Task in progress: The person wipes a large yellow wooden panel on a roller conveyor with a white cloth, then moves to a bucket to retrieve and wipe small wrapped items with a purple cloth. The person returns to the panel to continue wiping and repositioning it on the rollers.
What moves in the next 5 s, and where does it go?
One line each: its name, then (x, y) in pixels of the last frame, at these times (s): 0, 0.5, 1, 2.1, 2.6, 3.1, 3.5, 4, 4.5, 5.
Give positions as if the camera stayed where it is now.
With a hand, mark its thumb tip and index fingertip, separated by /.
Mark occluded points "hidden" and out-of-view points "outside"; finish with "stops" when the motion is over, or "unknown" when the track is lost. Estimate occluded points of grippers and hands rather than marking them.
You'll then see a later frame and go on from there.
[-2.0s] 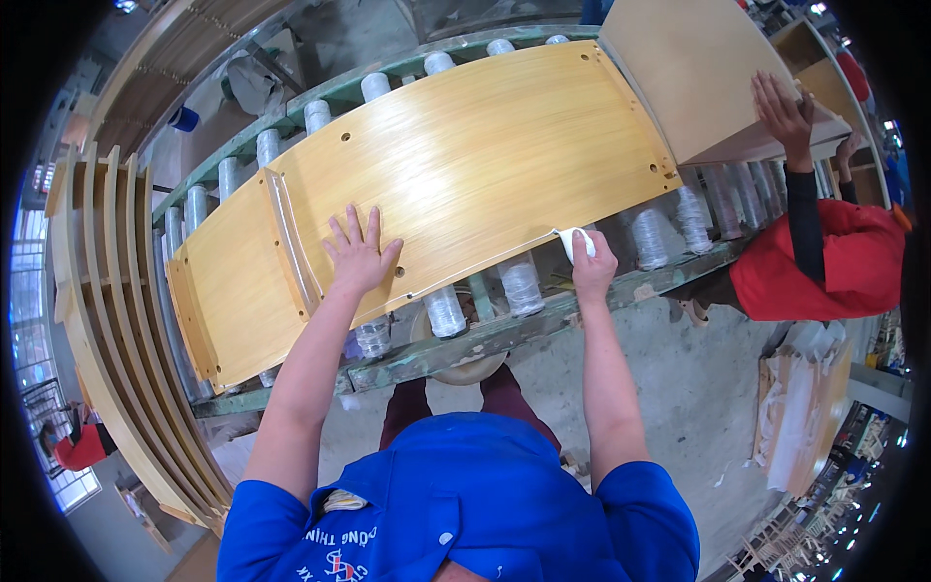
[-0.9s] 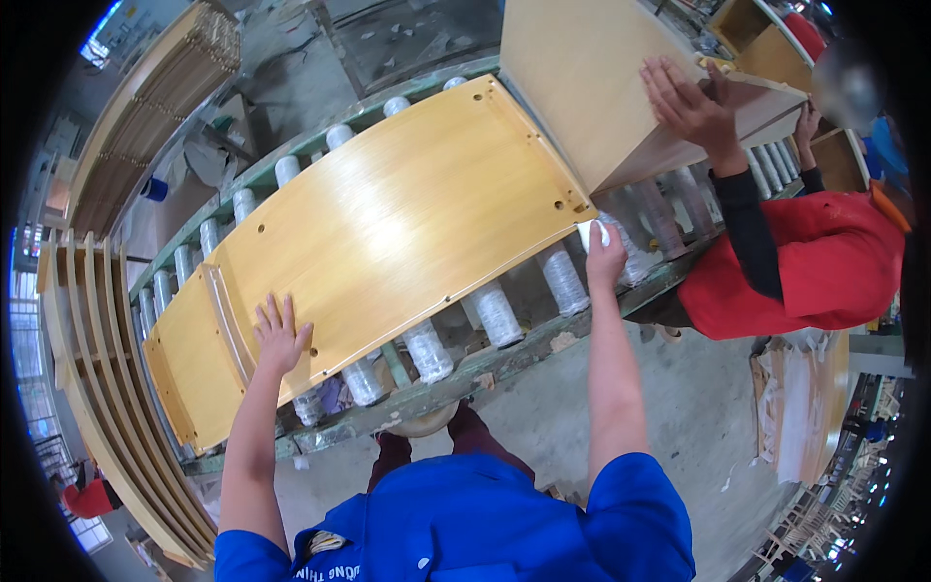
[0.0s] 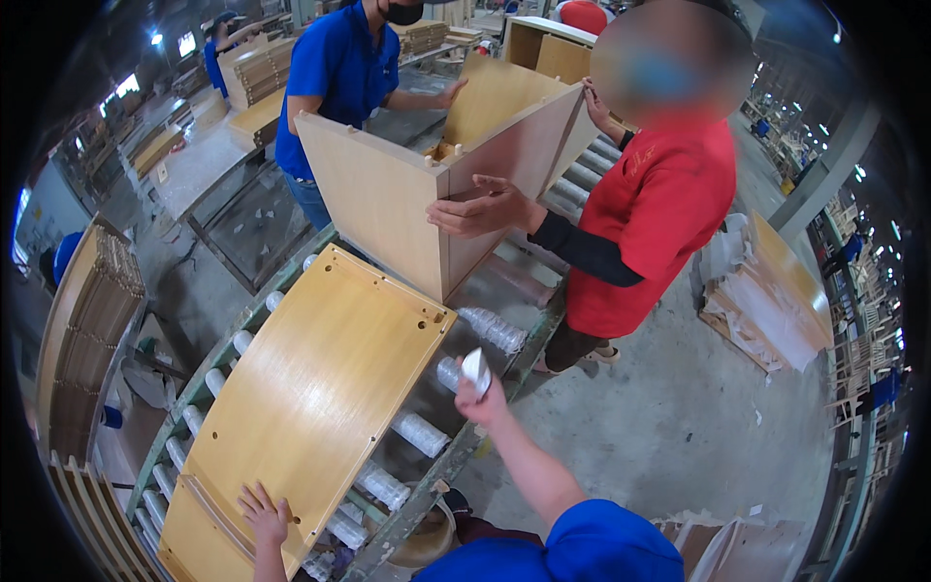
white glue pouch: (476, 371) (444, 490) outside (453, 534) (418, 526) (413, 525) (409, 524) stops
left hand: (285, 499)/(256, 481) (308, 518)/(297, 506) outside outside outside outside outside outside (340, 568)/(327, 567) (352, 558)/(336, 553)
right hand: (481, 361)/(463, 359) (441, 467)/(425, 469) (446, 571)/(432, 574) (459, 512)/(447, 514) (415, 499)/(414, 501) (448, 517)/(450, 522) outside (440, 560)/(442, 556) (414, 531)/(416, 526) (398, 535)/(400, 531)

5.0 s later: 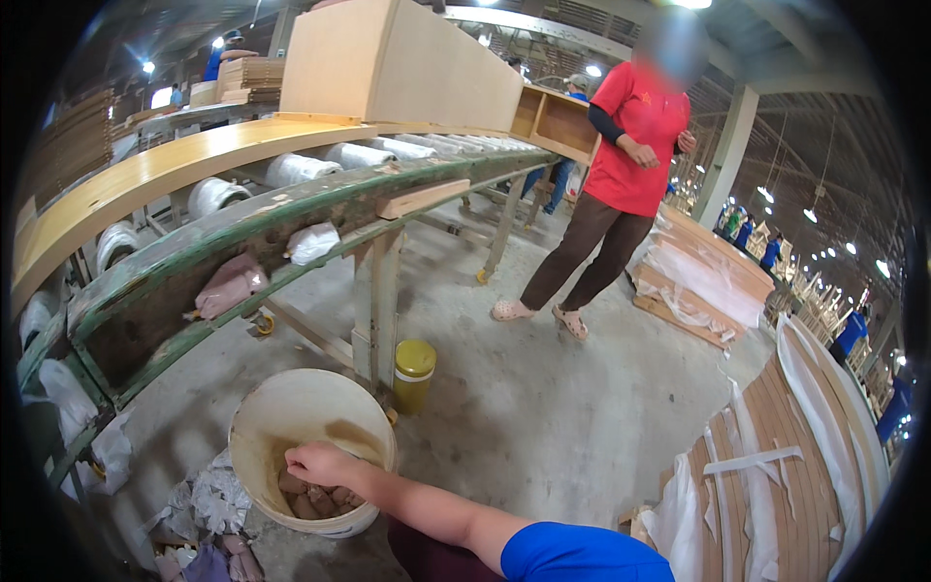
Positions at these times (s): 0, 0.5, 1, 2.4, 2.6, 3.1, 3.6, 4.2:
purple cloth: (208, 563) (208, 563) (323, 458) (395, 375) (393, 374) (328, 431) (329, 468) (332, 436)
white plastic bucket: (313, 453) (305, 447) (309, 529) stops
pinkish-beige filler pouch: hidden hidden hidden hidden (302, 528) (280, 477) (262, 472) (288, 464)
left hand: (218, 553)/(195, 543) (165, 565)/(151, 552) (284, 460)/(274, 426) (298, 533)/(297, 523) (306, 534)/(299, 524) (264, 475)/(263, 463) (280, 489)/(234, 454) (304, 485)/(288, 467)
right hand: (290, 471)/(295, 469) (257, 489)/(254, 492) (319, 443)/(293, 438) (390, 361)/(393, 359) (391, 357)/(384, 361) (321, 389)/(295, 399) (270, 471)/(267, 451) (285, 424)/(286, 428)

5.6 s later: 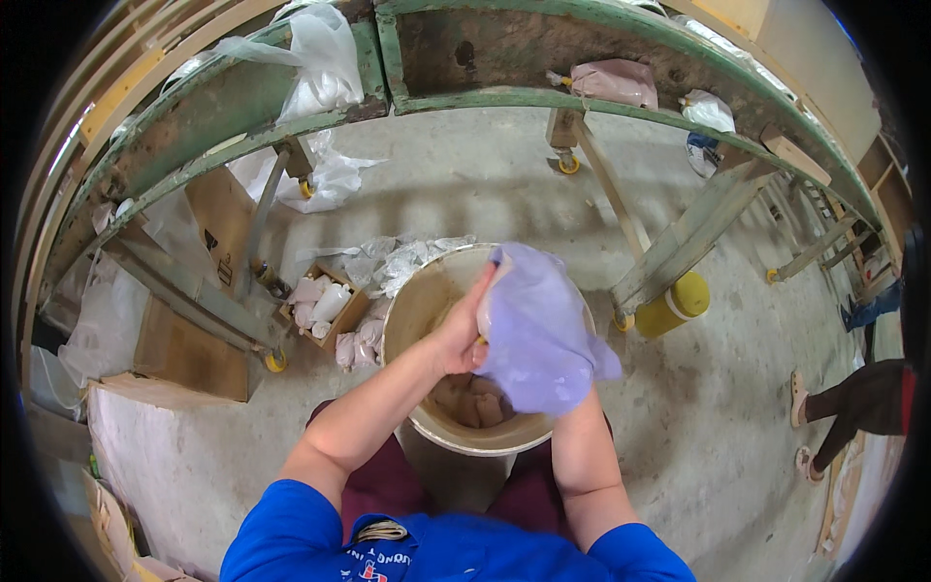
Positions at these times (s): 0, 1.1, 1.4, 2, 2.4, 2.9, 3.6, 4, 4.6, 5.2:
purple cloth: (538, 329) (520, 272) (466, 276) (458, 293) (452, 272) (490, 278) (498, 268) (452, 276) (432, 276) (473, 259)
pinkish-beige filler pouch: (487, 313) (499, 255) (456, 215) (441, 226) hidden hidden (468, 259) (430, 233) (430, 216) (471, 206)
left hand: (486, 264)/(531, 305) (474, 249)/(492, 227) (432, 250)/(424, 235) (425, 246)/(416, 226) (381, 241)/(396, 240) (439, 246)/(469, 242) (480, 276)/(454, 237) (387, 243)/(395, 232) (374, 214)/(392, 226) (415, 237)/(432, 214)
right hand: (518, 276)/(521, 263) (497, 239)/(507, 206) (454, 226)/(446, 220) (432, 229)/(435, 219) (411, 271)/(408, 259) (451, 246)/(448, 250) (467, 244)/(464, 249) (433, 251)/(431, 251) (405, 266)/(399, 239) (452, 214)/(460, 195)

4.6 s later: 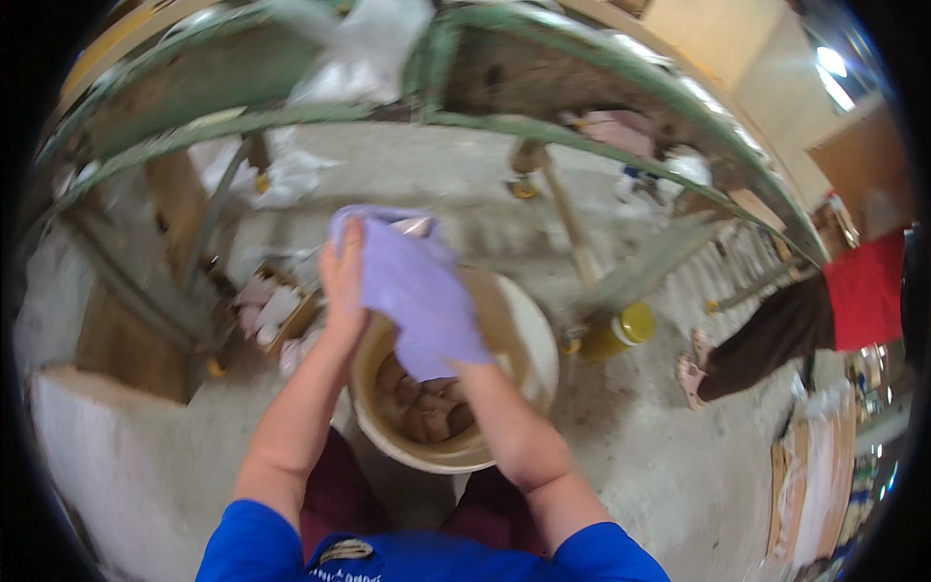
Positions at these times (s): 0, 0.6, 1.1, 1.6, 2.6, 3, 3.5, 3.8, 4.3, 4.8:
purple cloth: (412, 291) (452, 277) (506, 271) (444, 305) (545, 308) (534, 312) (620, 316) (617, 314) (621, 318) (613, 315)
pinkish-beige filler pouch: (413, 228) (458, 224) (457, 276) (413, 251) (264, 309) hidden hidden hidden hidden hidden
left hand: (354, 219)/(370, 234) (402, 249)/(415, 226) (468, 301)/(447, 243) (381, 233)/(414, 241) (281, 320)/(271, 310) (522, 298)/(519, 271) (503, 322)/(497, 323) (466, 387)/(471, 380) (442, 417)/(447, 408) (458, 428)/(460, 416)
right hand: (385, 278)/(382, 249) (437, 229)/(446, 211) (497, 233)/(485, 228) (417, 256)/(428, 231) (576, 261)/(564, 255) (520, 267)/(522, 248) (628, 303)/(635, 284) (617, 308)/(622, 286) (617, 311)/(626, 286) (607, 309)/(616, 292)

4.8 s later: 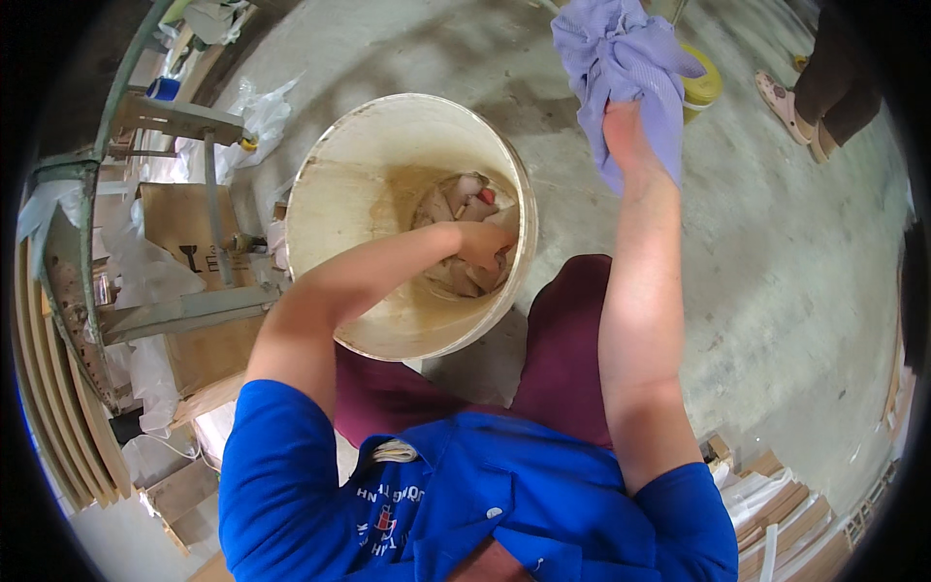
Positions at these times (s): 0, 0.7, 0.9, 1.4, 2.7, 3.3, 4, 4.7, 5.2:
purple cloth: (621, 73) (406, 201) (426, 158) (392, 179) (368, 131) (358, 154) (370, 158) (384, 149) (337, 182)
pinkish-beige filler pouch: (502, 226) (419, 201) (378, 190) (358, 214) (333, 179) (272, 165) (316, 194) (314, 155) (293, 167)
left hand: (494, 274)/(497, 257) (324, 191)/(346, 173) (359, 200)/(356, 164) (339, 185)/(376, 165) (286, 143)/(331, 99) (207, 196)/(277, 111) (290, 196)/(319, 144) (287, 156)/(326, 107) (246, 170)/(301, 121)
right hand: (605, 66)/(611, 38) (364, 213)/(352, 201) (389, 147)/(396, 131) (342, 178)/(344, 161) (306, 130)/(301, 119) (307, 122)/(300, 96) (306, 153)/(299, 123) (315, 130)/(314, 123) (292, 168)/(280, 143)

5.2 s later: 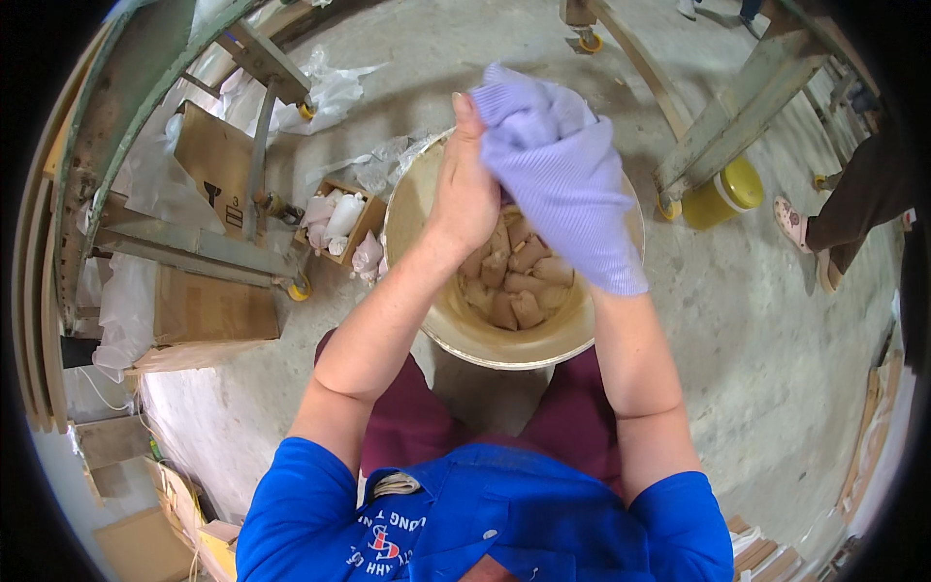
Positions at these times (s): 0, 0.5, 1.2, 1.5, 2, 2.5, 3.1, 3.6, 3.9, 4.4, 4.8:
purple cloth: (559, 170) (568, 153) (665, 167) (625, 168) (625, 159) (611, 159) (655, 150) (542, 198) (587, 170) (543, 194) (672, 171)
pinkish-beige filler pouch: (520, 134) (500, 133) (331, 117) (392, 240) hidden hidden hidden hidden hidden hidden hidden
pale pink filler pouch: hidden hidden hidden hidden hidden hidden (517, 216) (485, 231) (519, 202) (484, 206) (489, 208)
left hand: (470, 107)/(500, 98) (529, 120)/(501, 93) (323, 105)/(325, 109) (393, 244)/(387, 233) (399, 152)/(403, 138) (562, 288)/(569, 272) (519, 196)/(534, 205) (456, 167)/(496, 177) (494, 179)/(533, 175) (505, 204)/(482, 151) (483, 231)/(494, 182)
right hand: (511, 134)/(516, 105) (536, 109)/(519, 88) (645, 98)/(640, 111) (612, 104)/(601, 121) (635, 101)/(619, 86) (581, 103)/(579, 88) (661, 105)/(647, 92) (469, 175)/(469, 157) (570, 105)/(548, 93) (494, 165)/(493, 149) (702, 119)/(691, 113)

